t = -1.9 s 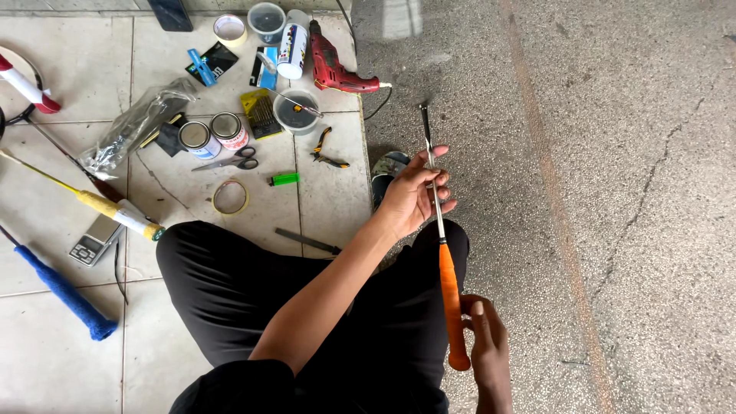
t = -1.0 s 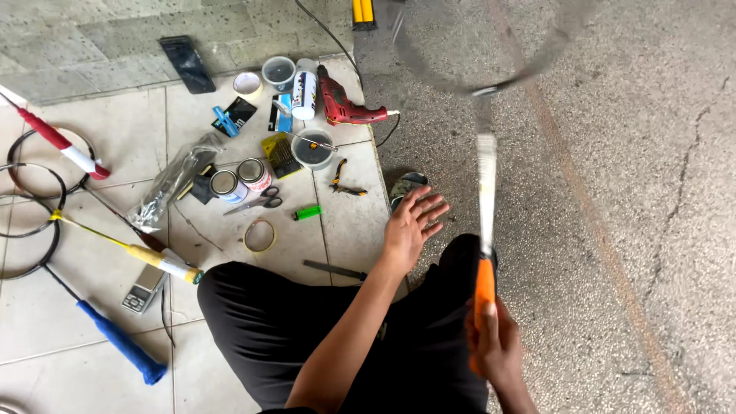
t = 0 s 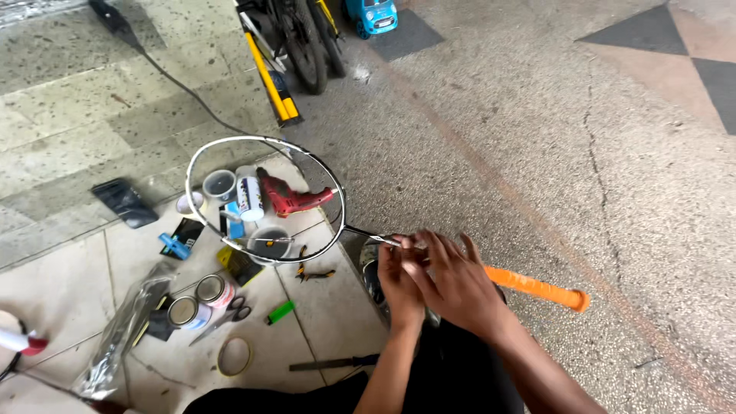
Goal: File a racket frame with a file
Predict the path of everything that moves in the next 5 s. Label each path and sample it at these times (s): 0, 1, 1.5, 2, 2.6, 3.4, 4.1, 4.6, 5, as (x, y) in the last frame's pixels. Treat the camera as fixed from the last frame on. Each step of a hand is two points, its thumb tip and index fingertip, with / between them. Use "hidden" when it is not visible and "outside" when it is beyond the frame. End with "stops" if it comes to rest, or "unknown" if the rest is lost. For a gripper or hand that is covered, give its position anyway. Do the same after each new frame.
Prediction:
unstrung badminton racket with orange grip: (377, 238) (390, 231) (381, 225) (373, 243) (377, 227) (382, 223) (384, 223) (356, 232) (373, 230)
flat metal file with dark handle: (339, 363) (339, 363) (339, 363) (339, 363) (339, 363) (339, 363) (339, 363) (333, 347) (347, 356)
left hand: (403, 242)/(408, 243) (275, 254)/(268, 237) (268, 265)/(261, 243) (269, 262)/(277, 252) (290, 265)/(283, 267) (315, 275)/(294, 276) (320, 281)/(304, 282) (320, 262)/(309, 284) (334, 265)/(324, 284)
right hand: (412, 267)/(419, 235) (388, 242)/(391, 245) (391, 240)/(395, 247) (385, 234)/(381, 241) (401, 230)/(385, 236) (407, 229)/(383, 230) (406, 228)/(382, 226) (343, 342)/(343, 325) (359, 364)/(355, 352)

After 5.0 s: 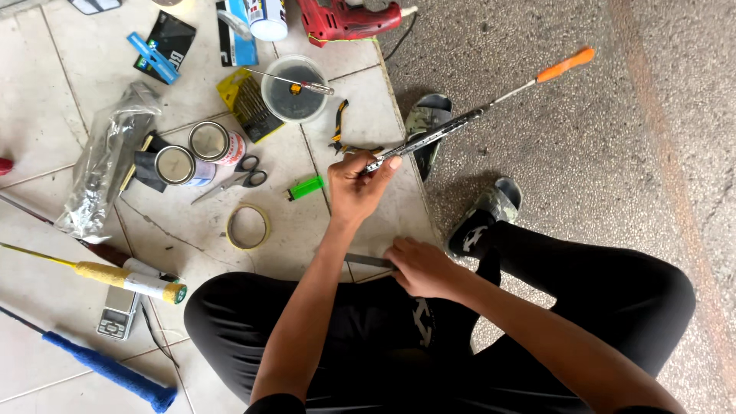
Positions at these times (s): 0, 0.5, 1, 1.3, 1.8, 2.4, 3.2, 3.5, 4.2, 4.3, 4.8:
unstrung badminton racket with orange grip: (474, 115) (464, 99) (460, 101) (454, 101) (451, 93) (454, 99) (453, 100) (454, 98) (459, 109) (460, 109) (472, 101)
flat metal file with dark handle: (382, 263) (494, 244) (463, 207) (448, 215) (409, 126) (431, 183) (412, 156) (448, 184) (453, 179) (460, 204) (433, 172)
left hand: (395, 160)/(374, 183) (396, 156)/(396, 180) (407, 179)/(387, 207) (407, 184)/(385, 209) (409, 171)/(391, 200) (413, 178)/(392, 207) (409, 178)/(392, 209) (412, 182)/(391, 212) (426, 204)/(408, 225) (426, 204)/(410, 225) (433, 207)/(412, 227)
right hand: (394, 273)/(391, 258) (512, 288)/(512, 271) (485, 271)/(485, 242) (474, 269)/(471, 244) (444, 196)/(439, 168) (459, 237)/(451, 213) (447, 215)/(439, 189) (475, 251)/(473, 222) (479, 245)/(477, 217) (485, 268)/(482, 241) (459, 233)/(449, 206)

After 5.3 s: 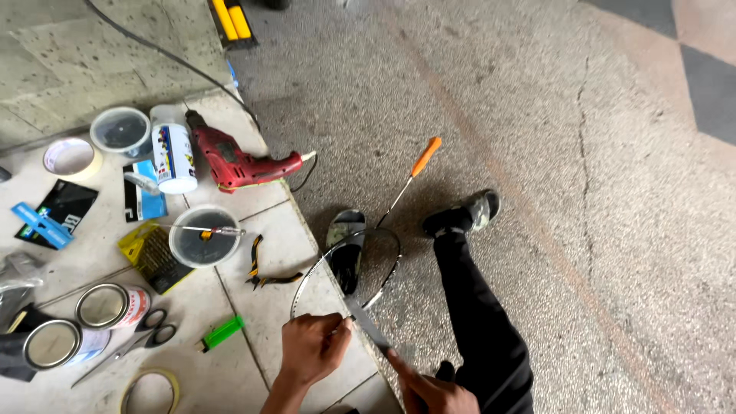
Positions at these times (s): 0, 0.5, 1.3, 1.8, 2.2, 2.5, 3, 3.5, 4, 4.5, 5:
unstrung badminton racket with orange grip: (377, 228) (376, 229) (368, 238) (362, 234) (361, 233) (354, 232) (357, 232) (350, 225) (348, 225) (353, 229) (362, 233)
flat metal file with dark handle: (371, 330) (364, 310) (379, 299) (359, 293) (311, 230) (359, 288) (364, 255) (318, 244) (334, 266) (374, 278) (336, 218)
left hand: (346, 320)/(330, 344) (332, 295)/(318, 320) (312, 264)/(296, 292) (309, 260)/(301, 288) (309, 257)/(298, 293) (308, 258)/(295, 292) (308, 259)/(294, 292) (303, 251)/(291, 283) (299, 249)/(289, 281) (305, 262)/(289, 291) (318, 270)/(303, 297)
right hand: (405, 373)/(389, 347) (392, 363)/(384, 331) (402, 350)/(399, 323) (379, 333)/(374, 312) (342, 275)/(325, 250) (378, 329)/(368, 307) (375, 300)/(371, 277) (339, 280)/(328, 260) (353, 301)/(342, 283) (385, 322)/(384, 297) (355, 272)/(352, 245)

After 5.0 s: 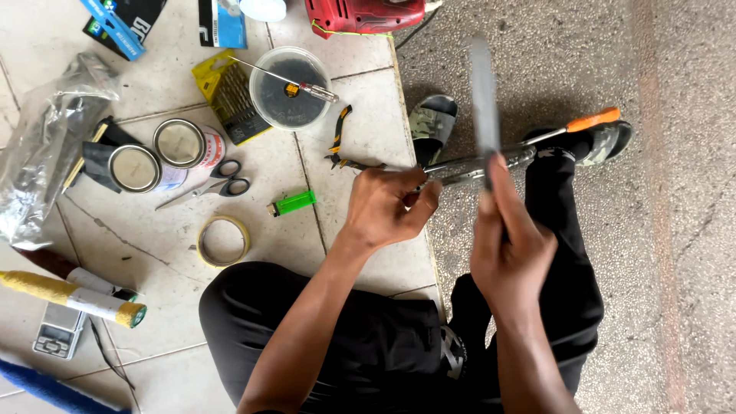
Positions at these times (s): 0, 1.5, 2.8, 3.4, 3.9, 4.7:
unstrung badminton racket with orange grip: (512, 153) (518, 140) (517, 136) (517, 137) (523, 139) (524, 141)
flat metal file with dark handle: (486, 121) (469, 184) (464, 203) (462, 198) (483, 253) (472, 221)
left hand: (435, 182)/(406, 207) (458, 235)/(432, 247) (460, 234)/(434, 248) (459, 227)/(430, 245) (453, 223)/(424, 245) (456, 235)/(427, 252)
right hand: (485, 202)/(495, 166) (483, 245)/(483, 215) (476, 261)/(478, 239) (478, 256)/(476, 232) (493, 299)/(493, 275) (491, 276)/(487, 248)

